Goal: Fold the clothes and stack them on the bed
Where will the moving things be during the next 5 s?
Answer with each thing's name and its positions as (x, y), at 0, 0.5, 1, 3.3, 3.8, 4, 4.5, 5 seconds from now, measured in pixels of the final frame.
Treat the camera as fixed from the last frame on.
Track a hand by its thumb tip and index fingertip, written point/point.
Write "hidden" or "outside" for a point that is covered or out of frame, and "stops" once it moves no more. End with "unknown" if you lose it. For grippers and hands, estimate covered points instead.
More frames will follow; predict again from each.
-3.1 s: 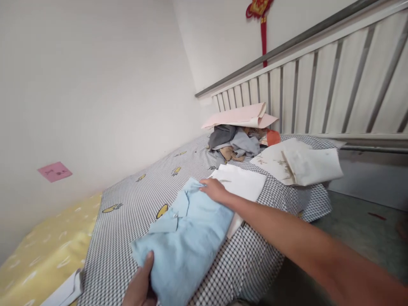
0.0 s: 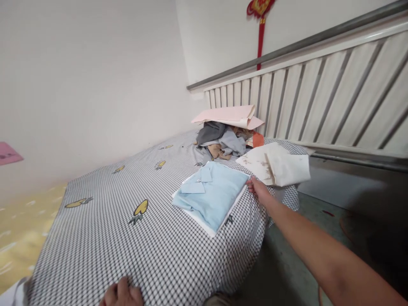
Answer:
right hand: (251, 177)/(246, 184) (241, 179)/(243, 179) (248, 180)/(249, 176) (219, 191)/(219, 185) (208, 210)/(205, 201) (208, 205)/(205, 198) (237, 183)/(238, 179) (190, 217)/(186, 205)

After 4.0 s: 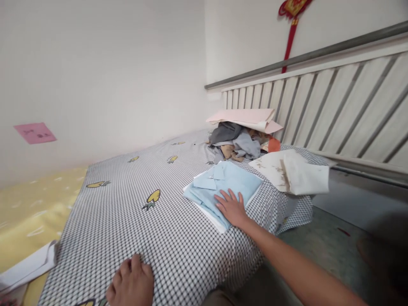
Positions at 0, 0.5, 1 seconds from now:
right hand: (218, 201)/(215, 195) (248, 184)/(250, 180) (200, 210)/(196, 199)

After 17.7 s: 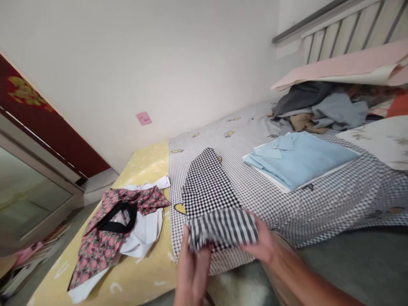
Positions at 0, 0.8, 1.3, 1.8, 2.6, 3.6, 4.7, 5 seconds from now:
black and white checkered garment: (212, 202) (208, 197) (210, 196) (210, 196) (210, 196) (210, 199) (214, 215) (213, 213)
left hand: (185, 219)/(195, 214) (194, 231)/(193, 222) (175, 234)/(181, 224) (204, 250)/(194, 238) (196, 236)/(200, 241) (191, 235)/(196, 239) (185, 259)/(189, 266) (191, 232)/(190, 223)
right hand: (239, 210)/(230, 208) (225, 211)/(220, 209) (230, 236)/(214, 222) (231, 237)/(213, 222) (231, 235)/(213, 221) (252, 225)/(230, 218) (261, 249)/(242, 246) (266, 253)/(239, 245)

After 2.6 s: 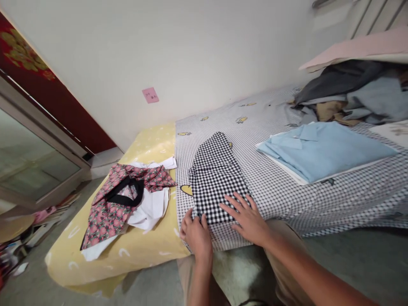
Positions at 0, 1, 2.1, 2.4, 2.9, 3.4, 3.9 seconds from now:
black and white checkered garment: (218, 180) (217, 183) (220, 198) (221, 196) stops
left hand: (201, 216)/(204, 221) (195, 214)/(199, 219) (188, 235)/(192, 242) (197, 212)/(195, 204) (204, 199)/(200, 189) stops
right hand: (235, 219)/(219, 204) (259, 212)/(237, 203) (266, 234)/(247, 230) (271, 238)/(244, 228) (281, 213)/(272, 209) (216, 204)/(211, 192) (217, 195)/(217, 183)

